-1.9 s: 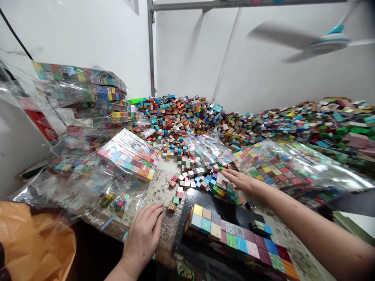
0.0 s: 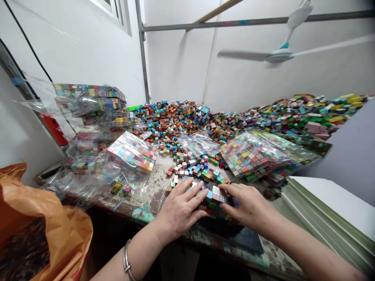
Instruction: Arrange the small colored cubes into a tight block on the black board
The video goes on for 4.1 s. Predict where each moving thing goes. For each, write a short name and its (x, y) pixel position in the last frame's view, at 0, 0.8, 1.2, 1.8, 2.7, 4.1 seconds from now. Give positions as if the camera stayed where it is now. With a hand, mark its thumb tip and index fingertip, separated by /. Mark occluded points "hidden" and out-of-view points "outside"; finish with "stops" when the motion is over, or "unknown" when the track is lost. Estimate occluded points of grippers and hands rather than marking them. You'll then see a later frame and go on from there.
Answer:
green cube cluster: hidden hidden hidden (218, 177) (213, 184) (207, 188)
left hand: (204, 213)/(208, 191) (201, 207)/(210, 193) (200, 203)/(209, 192) (200, 204)/(209, 192) (210, 186)/(211, 180) (208, 204)/(208, 180)
right hand: (224, 203)/(218, 190) (220, 176)/(217, 171) unknown

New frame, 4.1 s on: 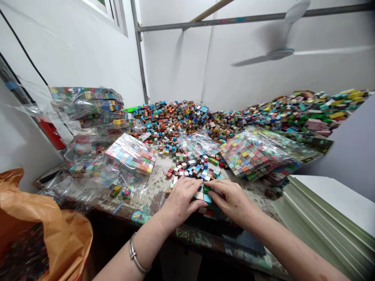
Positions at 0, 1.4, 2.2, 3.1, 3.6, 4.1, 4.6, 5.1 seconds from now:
turquoise and green cube cluster: hidden hidden (219, 176) (236, 199) (237, 203) (230, 202) (233, 201) (233, 201)
left hand: (208, 206)/(207, 182) (219, 207)/(225, 194) (220, 208)/(224, 193) (220, 207)/(225, 192) (220, 208)/(225, 193) (220, 211)/(227, 197) (220, 209)/(226, 197) (218, 207)/(225, 195)
right hand: (211, 190)/(202, 185) (236, 205)/(232, 197) (216, 180)/(221, 176) (231, 202)/(230, 191) (241, 208)/(232, 196) (233, 211)/(227, 193) (233, 187)/(225, 176) (214, 175)/(211, 170)

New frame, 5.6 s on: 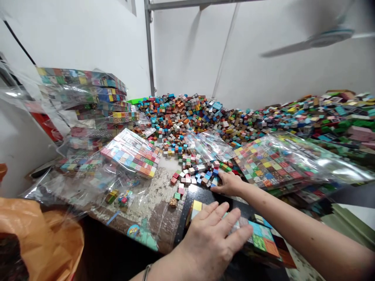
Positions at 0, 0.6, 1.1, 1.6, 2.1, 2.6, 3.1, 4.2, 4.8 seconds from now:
blue and white cube cluster: hidden (227, 173) (300, 239) (292, 259) (294, 259) (292, 258) (286, 244) (301, 249) (283, 238)
left hand: (240, 242)/(251, 228) (239, 241)/(252, 229) (243, 243)/(256, 229) (242, 244)/(258, 231) (242, 244)/(258, 231) (243, 244)/(259, 231) (243, 246)/(260, 232) outside/(300, 252) outside/(305, 253)
right hand: (212, 189)/(218, 180) (221, 176)/(226, 172) (292, 240)/(301, 220) outside/(293, 236) (310, 280)/(296, 247) (299, 269)/(289, 248) (295, 263)/(280, 230) (308, 265)/(290, 236) outside/(287, 257)

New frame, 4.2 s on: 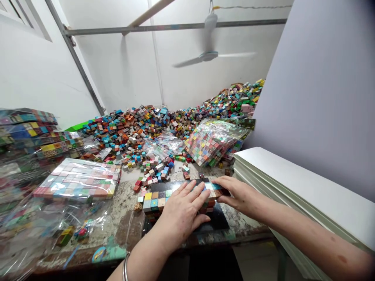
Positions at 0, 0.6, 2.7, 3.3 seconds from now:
blue and white cube cluster: (214, 190) (206, 189) stops
left hand: (209, 219)/(210, 191) (210, 218)/(208, 190) (130, 219)/(128, 207) (129, 221)/(130, 208)
right hand: (219, 197)/(210, 185) (229, 212)/(224, 202) (164, 170)/(168, 180) (148, 171)/(160, 167)

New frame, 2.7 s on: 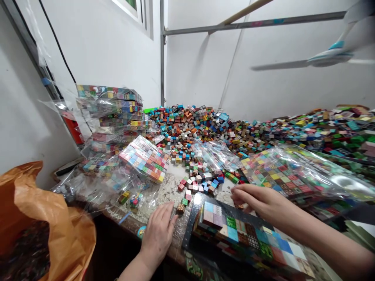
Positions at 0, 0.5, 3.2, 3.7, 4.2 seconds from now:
plastic-wrapped cube set with green header: (293, 175) (293, 175) (282, 176) (284, 167) (293, 180)
right hand: (237, 192)/(233, 204) (197, 175)/(208, 176) (321, 167)/(330, 168) (315, 153)/(321, 148) (335, 171)/(352, 169)

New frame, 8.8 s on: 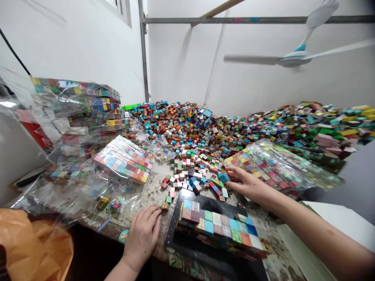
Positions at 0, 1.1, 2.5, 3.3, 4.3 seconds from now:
bright blue and brown cube cluster: (224, 177) (208, 218) hidden hidden hidden
dark blue cube: hidden hidden hidden (201, 180) (210, 187)
left hand: (158, 218)/(162, 211) (189, 227)/(200, 214) (153, 219)/(156, 205) (151, 220)/(157, 210) (152, 220)/(158, 212)
right hand: (226, 182)/(222, 170) (215, 225)/(204, 210) (194, 192)/(195, 173) (200, 186)/(197, 179) (208, 192)/(206, 185)

